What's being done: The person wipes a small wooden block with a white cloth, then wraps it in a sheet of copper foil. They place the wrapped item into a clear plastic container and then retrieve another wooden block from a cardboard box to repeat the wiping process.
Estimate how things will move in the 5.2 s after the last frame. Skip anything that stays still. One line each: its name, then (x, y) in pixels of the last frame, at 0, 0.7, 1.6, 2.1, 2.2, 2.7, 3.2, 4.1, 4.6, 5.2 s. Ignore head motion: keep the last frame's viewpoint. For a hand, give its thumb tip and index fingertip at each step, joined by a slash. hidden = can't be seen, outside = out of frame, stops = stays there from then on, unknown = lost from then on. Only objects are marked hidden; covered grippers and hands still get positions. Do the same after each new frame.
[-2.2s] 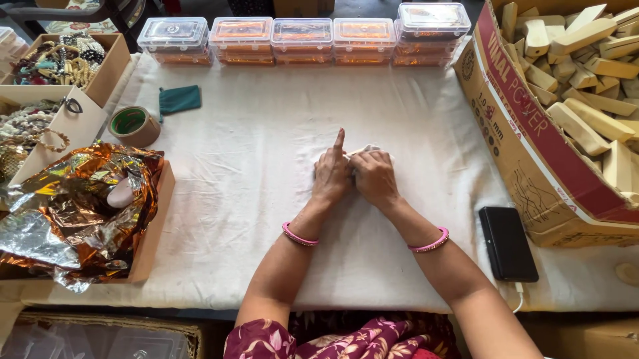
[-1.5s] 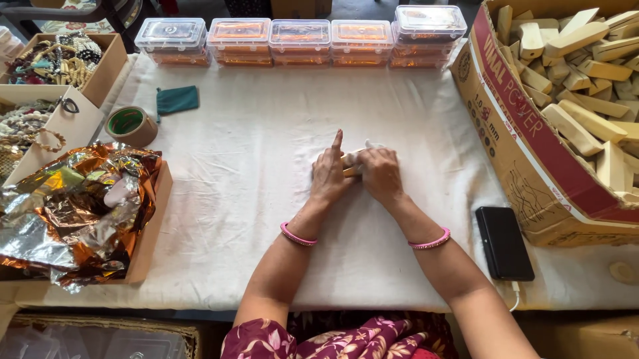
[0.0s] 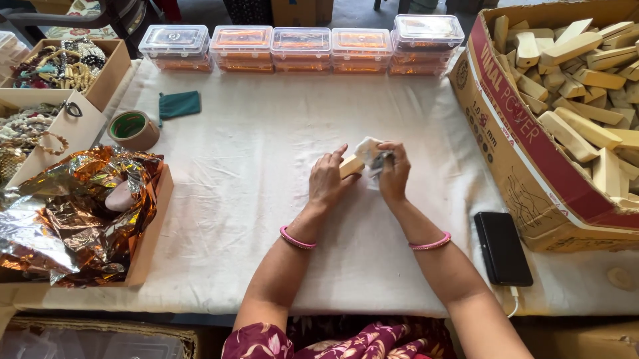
pair of small wooden blocks: (351, 166) (350, 159) (328, 161) (325, 155) (321, 154) (329, 152) (326, 151) (335, 153) (344, 175) (328, 170)
white cloth: (371, 156) (357, 156) (334, 163) (328, 171) (325, 178) (327, 172) (323, 177) (330, 172) (360, 181) (335, 166)
left hand: (359, 176)/(344, 144) (357, 163)/(347, 140) (316, 147)/(331, 137) (313, 148)/(319, 132) (307, 145)/(312, 130) (316, 146)/(324, 131) (312, 147)/(321, 133) (320, 153)/(331, 137) (350, 167)/(352, 155) (323, 151)/(332, 138)
right hand: (391, 156)/(384, 148) (369, 160)/(358, 149) (345, 176)/(332, 163) (328, 191)/(327, 166) (324, 200)/(320, 180) (331, 189)/(328, 176) (323, 199)/(319, 178) (334, 181)/(335, 166) (361, 156)/(362, 147) (326, 191)/(326, 162)

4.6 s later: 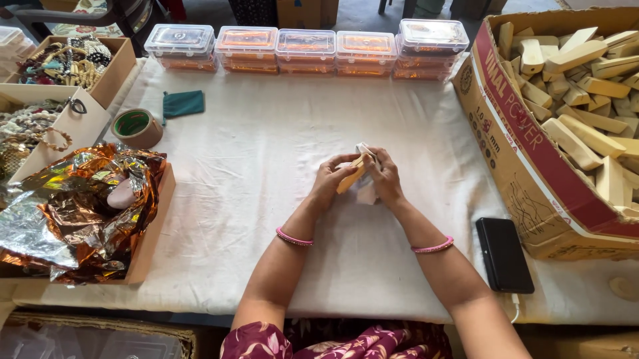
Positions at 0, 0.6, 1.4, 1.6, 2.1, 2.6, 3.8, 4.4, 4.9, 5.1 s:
pair of small wooden blocks: (350, 176) (335, 169) (345, 172) (352, 176) (357, 175) (305, 155) (244, 185) stops
white cloth: (366, 182) (341, 166) (349, 161) (364, 183) (363, 184) (342, 174) (372, 168) stops
copper foil sheet: hidden hidden hidden hidden hidden hidden hidden (77, 201) (121, 149) (203, 141)
left hand: (355, 168)/(358, 156) (329, 151)/(339, 138) (342, 159)/(348, 141) (356, 165)/(362, 154) (358, 165)/(364, 157) (324, 161)/(319, 143) (202, 155)/(151, 159) (202, 148)/(149, 157) (216, 148)/(198, 138) (202, 160)/(194, 141)
right hand: (366, 157)/(368, 148) (331, 191)/(332, 162) (338, 183)/(341, 153) (364, 157)/(368, 142) (378, 150)/(363, 146) (359, 170)/(351, 145) (190, 211)/(171, 199) (78, 230)/(98, 224) (148, 135)/(151, 137) (231, 123)/(231, 130)

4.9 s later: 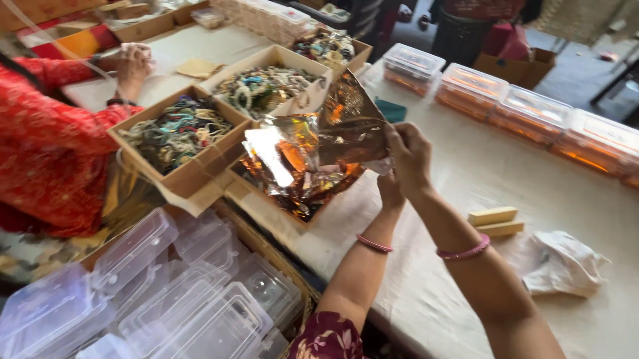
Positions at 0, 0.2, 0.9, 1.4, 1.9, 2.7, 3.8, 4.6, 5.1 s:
pair of small wooden blocks: (495, 221) (495, 221) (517, 241) (563, 223) (510, 245) (526, 243) (517, 247) (520, 246) (528, 247)
copper foil sheet: (351, 128) (411, 152) (432, 204) (468, 194) (469, 199) (496, 219) (488, 217) (491, 213) (495, 210)
left hand: (408, 161)/(398, 146) (399, 166)/(398, 148) (426, 199)/(414, 181) (442, 209)/(445, 199) (477, 234)/(481, 208) (477, 273)/(492, 272) (467, 248)/(479, 233) (471, 249)/(477, 234) (473, 246)/(480, 234)
right hand: (389, 130)/(388, 132) (450, 151)/(444, 156) (488, 255)/(497, 224) (526, 230)/(543, 225) (465, 258)/(486, 245) (491, 252)/(503, 236) (481, 275)/(482, 242) (496, 264)/(502, 256) (506, 264)/(512, 256)

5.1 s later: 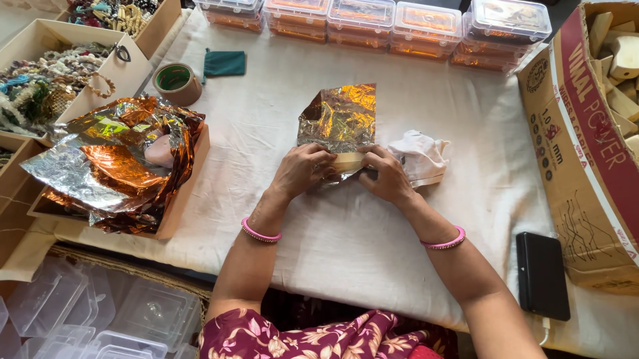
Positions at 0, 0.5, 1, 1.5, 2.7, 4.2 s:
copper foil sheet: (337, 130) (340, 129) (341, 131) (339, 133) (342, 155) (335, 142)
left hand: (332, 171)/(333, 158) (329, 172)/(328, 157) (332, 178)/(327, 157) (319, 158)/(308, 145) (333, 159)/(327, 154) (347, 189)/(345, 169)
right hand: (364, 174)/(366, 165) (362, 166)/(366, 160) (363, 161)/(366, 159) (364, 160)/(369, 160) (360, 158)/(364, 157) (350, 175)/(345, 158)

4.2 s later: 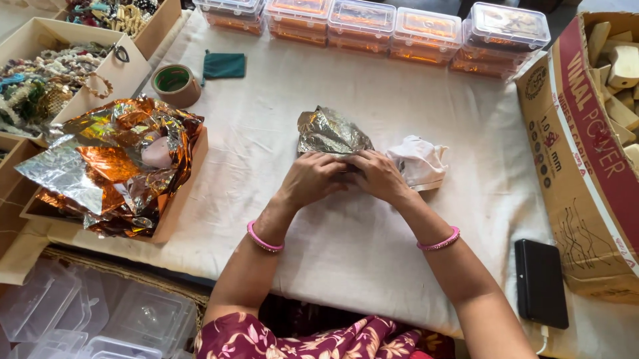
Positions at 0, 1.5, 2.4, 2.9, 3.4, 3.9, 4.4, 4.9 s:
copper foil sheet: (334, 143) (343, 146) (343, 150) (340, 148) (342, 150) (343, 156) (347, 158) (349, 163)
left hand: (346, 190)/(344, 170) (338, 177)/(338, 154) (330, 152)/(327, 148) (334, 171)/(328, 152) (341, 175)/(339, 151) (339, 182)/(336, 159) (347, 178)/(341, 163) (344, 180)/(334, 165)
right hand: (350, 176)/(344, 158) (356, 174)/(357, 159) (356, 181)/(358, 155) (356, 180)/(358, 153) (357, 180)/(360, 155) (353, 183)/(357, 158) (367, 148)/(389, 126) (372, 150)/(370, 148)

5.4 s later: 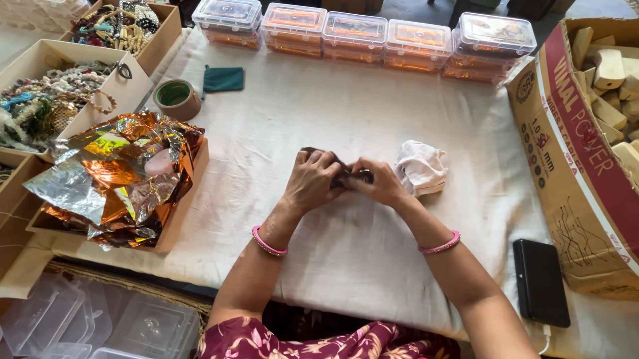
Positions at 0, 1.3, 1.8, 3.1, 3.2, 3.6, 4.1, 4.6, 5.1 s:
copper foil sheet: (343, 172) (341, 169) (340, 169) (344, 159) (346, 158) (347, 158) (342, 176) stops
left hand: (343, 188)/(335, 173) (329, 165)/(333, 159) (334, 171)/(329, 162) (310, 155)/(307, 130) (300, 148)/(297, 128) (297, 145)/(297, 135) (338, 179)/(338, 167) (329, 173)/(331, 169) (338, 176)/(335, 170)
right hand: (353, 178)/(353, 172) (362, 172)/(350, 161) (359, 171)/(348, 160) (365, 166)/(360, 154) (368, 166)/(362, 153) (369, 165)/(363, 152) (360, 175)/(350, 168) (356, 174)/(360, 170) (352, 179)/(347, 172)

